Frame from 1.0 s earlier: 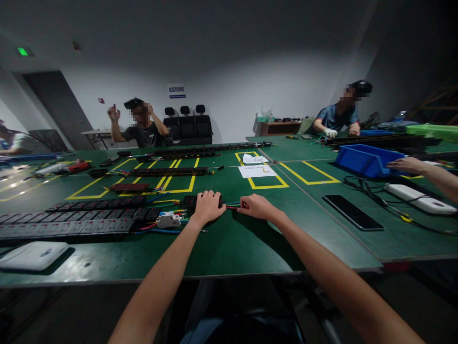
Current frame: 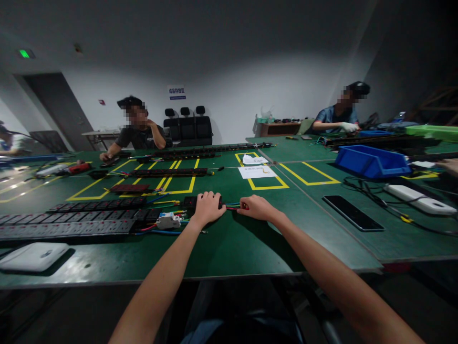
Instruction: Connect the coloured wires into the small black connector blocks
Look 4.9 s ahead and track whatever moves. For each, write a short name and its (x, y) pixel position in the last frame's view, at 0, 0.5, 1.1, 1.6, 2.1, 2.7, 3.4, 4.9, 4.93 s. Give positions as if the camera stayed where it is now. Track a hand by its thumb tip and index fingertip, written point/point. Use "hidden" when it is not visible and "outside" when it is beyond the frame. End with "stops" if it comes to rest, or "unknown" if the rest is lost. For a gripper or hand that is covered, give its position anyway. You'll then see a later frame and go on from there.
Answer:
right hand: (239, 211)/(243, 210) (239, 211)/(243, 210) (237, 206)/(241, 205) (238, 209)/(232, 210) (238, 210)/(231, 210) (240, 211)/(229, 210) (238, 208)/(237, 207) (246, 210)/(255, 212) (246, 210)/(255, 212)

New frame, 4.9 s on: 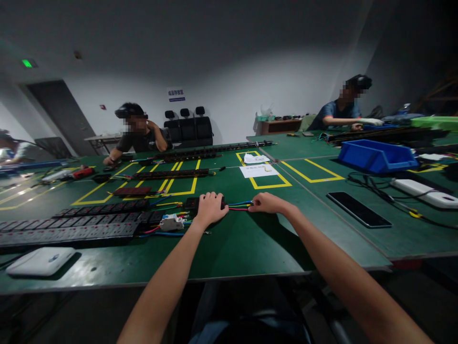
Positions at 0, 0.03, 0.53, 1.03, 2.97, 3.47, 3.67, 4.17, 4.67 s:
black socket block with coloured wires: (205, 204) (205, 204) (206, 205) (206, 205) hidden hidden (123, 201) stops
left hand: (228, 205)/(222, 199) (228, 205)/(222, 199) (228, 206)/(222, 200) (219, 213)/(222, 197) unknown
right hand: (248, 210)/(258, 211) (249, 210)/(258, 211) (249, 210)/(259, 212) (249, 203)/(262, 208) (245, 201)/(250, 205) stops

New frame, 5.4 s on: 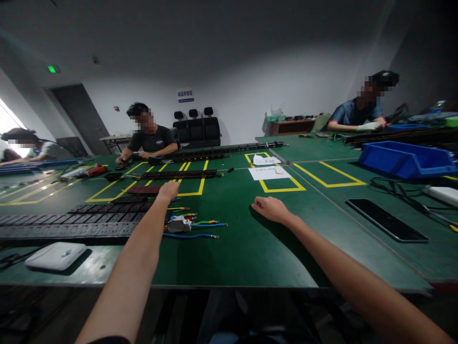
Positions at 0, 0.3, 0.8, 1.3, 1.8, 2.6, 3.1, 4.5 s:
dark red socket block with coloured wires: (145, 190) (187, 187) (217, 189) (209, 199) stops
left hand: (176, 190)/(178, 189) (218, 186)/(220, 180) (219, 193)/(227, 185) (219, 204)/(223, 193) (228, 205)/(225, 193) (233, 203)/(226, 192) (233, 203)/(226, 192) unknown
right hand: (253, 205)/(259, 209) (255, 201)/(259, 205) (262, 191)/(263, 194) (253, 199)/(255, 201) (254, 199)/(257, 203) (258, 199)/(258, 200) (260, 200)/(256, 203) (248, 198)/(251, 200)

